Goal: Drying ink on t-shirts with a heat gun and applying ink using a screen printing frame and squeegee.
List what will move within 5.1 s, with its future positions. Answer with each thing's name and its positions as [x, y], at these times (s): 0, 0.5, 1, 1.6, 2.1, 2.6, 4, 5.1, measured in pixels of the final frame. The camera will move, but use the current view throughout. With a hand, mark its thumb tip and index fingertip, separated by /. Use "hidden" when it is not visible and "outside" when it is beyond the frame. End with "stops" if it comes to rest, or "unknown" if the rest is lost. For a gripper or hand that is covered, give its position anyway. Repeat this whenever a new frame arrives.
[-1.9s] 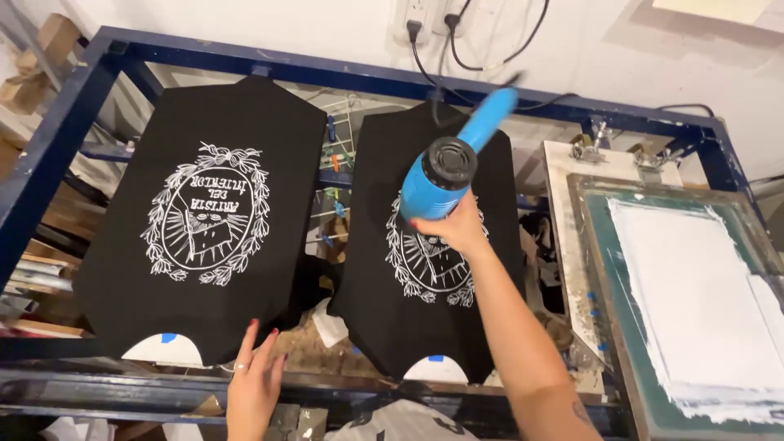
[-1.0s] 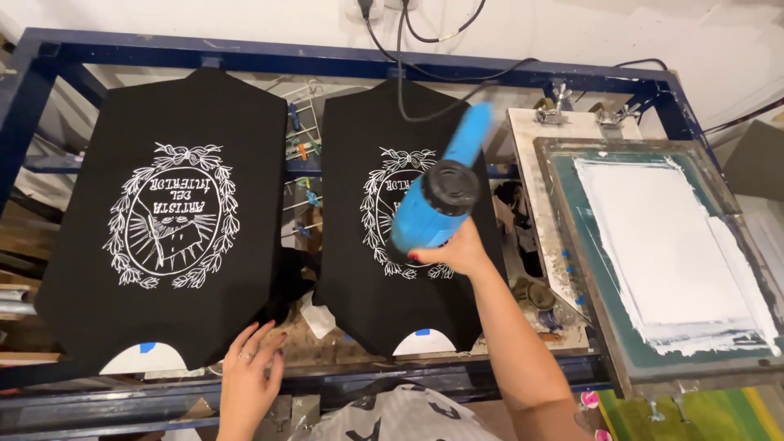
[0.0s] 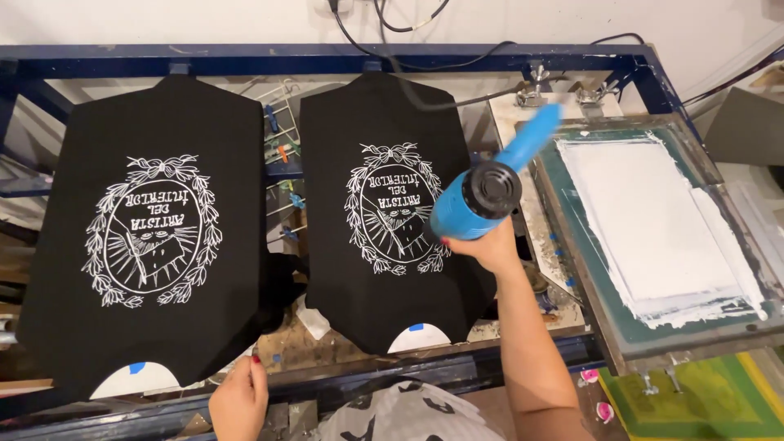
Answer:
blue heat gun: [485, 196] [502, 201] [517, 177] [511, 145] [490, 129] [474, 95] [402, 66] [432, 89]
left hand: [253, 363]/[253, 385] [267, 360]/[267, 359] [272, 360]/[272, 359] [277, 360]/[275, 360] [277, 357]/[276, 360] [278, 357]/[274, 367] [282, 354]/[281, 360] [284, 355]/[281, 360]
right hand: [444, 239]/[470, 183] [468, 258]/[477, 206] [476, 220]/[496, 172] [470, 194]/[493, 152] [445, 172]/[476, 131] [430, 136]/[480, 91] [363, 114]/[404, 68] [399, 143]/[443, 106]

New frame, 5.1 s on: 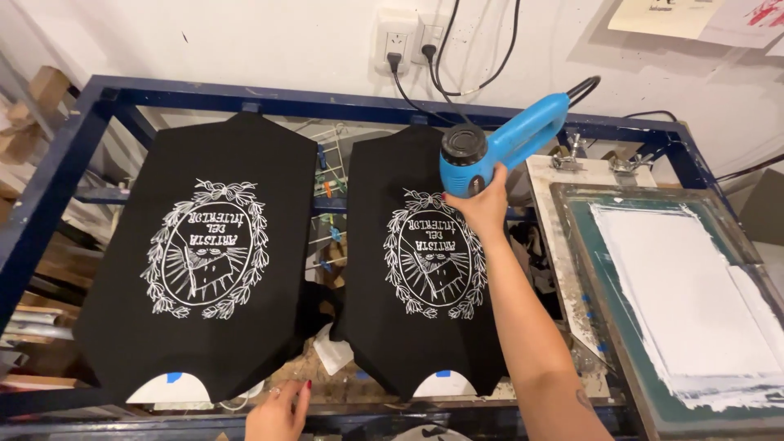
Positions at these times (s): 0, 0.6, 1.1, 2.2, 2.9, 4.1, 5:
blue heat gun: [480, 149] [471, 167] [468, 189] [495, 214] [517, 236] [495, 262] [463, 163]
left hand: [307, 386]/[303, 391] [308, 389]/[304, 389] [310, 388]/[307, 390] [323, 391]/[321, 386] [320, 394]/[320, 395] [320, 398]/[319, 399] [321, 396]/[321, 405]
right hand: [444, 193]/[488, 165] [423, 203]/[470, 168] [420, 223]/[464, 187] [442, 248]/[477, 210] [469, 268]/[518, 241] [454, 307]/[488, 254] [429, 209]/[444, 166]

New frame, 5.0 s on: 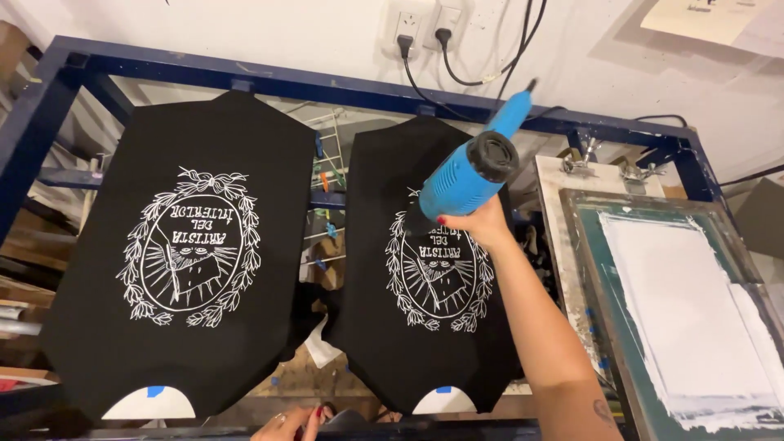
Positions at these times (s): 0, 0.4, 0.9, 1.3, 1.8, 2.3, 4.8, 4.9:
blue heat gun: [478, 169] [504, 194] [530, 226] [534, 266] [577, 221] [621, 205] outside hidden
left hand: [314, 407]/[314, 415] [309, 404]/[311, 408] [310, 405]/[309, 411] [308, 391]/[318, 379] [421, 249]/[412, 217] [483, 295]/[471, 255] unknown
right hand: [439, 218]/[456, 170] [463, 243]/[477, 199] [481, 264]/[504, 221] [488, 313]/[504, 263] [507, 266]/[534, 220] [544, 257]/[595, 190] outside/[495, 417] outside

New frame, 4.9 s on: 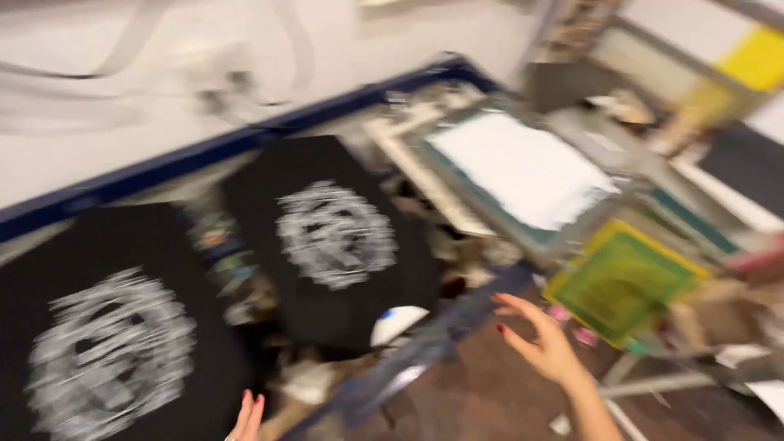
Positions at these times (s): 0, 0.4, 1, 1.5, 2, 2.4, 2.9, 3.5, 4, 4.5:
green screen printing frame with white ink: [521, 172] [521, 172] [511, 178] [515, 175] [450, 188] [238, 255] [22, 353] [95, 323] [112, 338] [116, 362]
metal-handled squeegee: [582, 137] [582, 137] [566, 150] [562, 156] [524, 151] [391, 202] [217, 284] [254, 289] [261, 302] [240, 323]
left hand: [288, 412]/[293, 385] [423, 338]/[434, 319] [455, 243]/[435, 248] [467, 229]/[463, 237] [406, 280]/[396, 282] outside outside outside outside outside
right hand: [500, 332]/[496, 299] [621, 220]/[625, 202] [563, 152]/[579, 156] [568, 146]/[560, 156] [537, 151]/[527, 164] [408, 209]/[393, 209] [227, 292]/[231, 284] [267, 298]/[276, 289] [271, 304]/[279, 299] [252, 316]/[265, 315]

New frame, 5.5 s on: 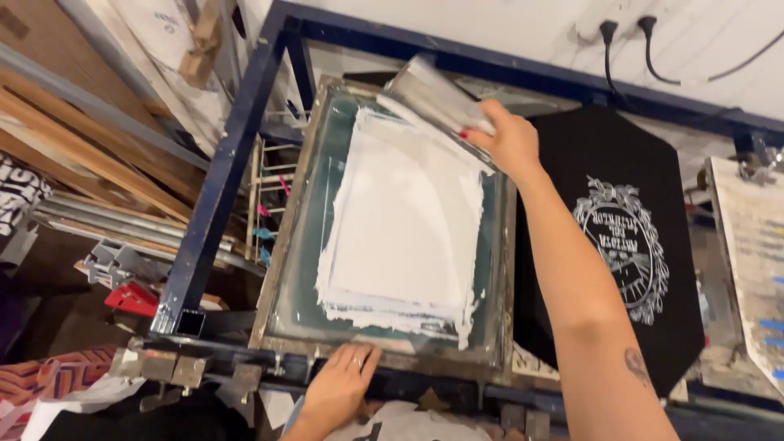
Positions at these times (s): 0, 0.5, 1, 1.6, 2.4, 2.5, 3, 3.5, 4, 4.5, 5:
green screen printing frame with white ink: [398, 223] [398, 231] [405, 217] [405, 217] [405, 217] [405, 217] [405, 217] [405, 217] [405, 217] [404, 222] [436, 227]
metal-handled squeegee: [435, 108] [418, 151] [423, 111] [421, 134] [411, 227] [410, 242] [397, 296] [400, 298] [472, 228] [516, 256] [568, 268]
left hand: [386, 404]/[378, 348] [389, 367]/[382, 357] unknown
right hand: [466, 135]/[477, 117] [429, 164]/[433, 153] [423, 125]/[451, 117] [425, 150]/[454, 137] [414, 240]/[447, 230] [411, 255]/[446, 248] [405, 306]/[438, 300] [403, 320]/[439, 307] [482, 250]/[495, 249] [530, 260]/[519, 273] [589, 278]/[567, 281]

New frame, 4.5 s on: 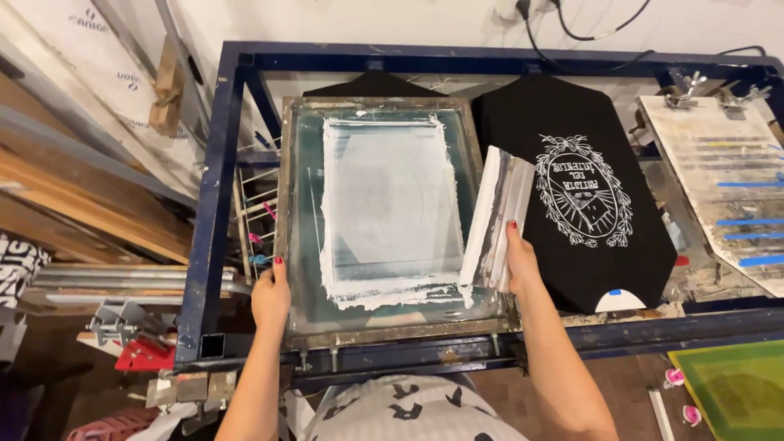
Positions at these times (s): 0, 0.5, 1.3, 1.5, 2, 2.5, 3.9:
green screen printing frame with white ink: [390, 214] [419, 209] [616, 217] [613, 222] [588, 229] [579, 236] [606, 220]
metal-handled squeegee: [497, 220] [543, 216] [739, 235] [737, 236] [600, 117] [570, 131] [628, 304]
left hand: [280, 258]/[279, 272] [278, 257]/[292, 266] [534, 258]/[512, 272] [525, 266]/[508, 280] [520, 316]/[493, 318] [510, 327]/[490, 328] [517, 322]/[527, 291]
right hand: [510, 219]/[505, 236] [563, 219]/[547, 229] [762, 234]/[734, 249] [759, 230]/[735, 246] [626, 125]/[624, 116] [583, 141]/[597, 133] [639, 320]/[668, 298]

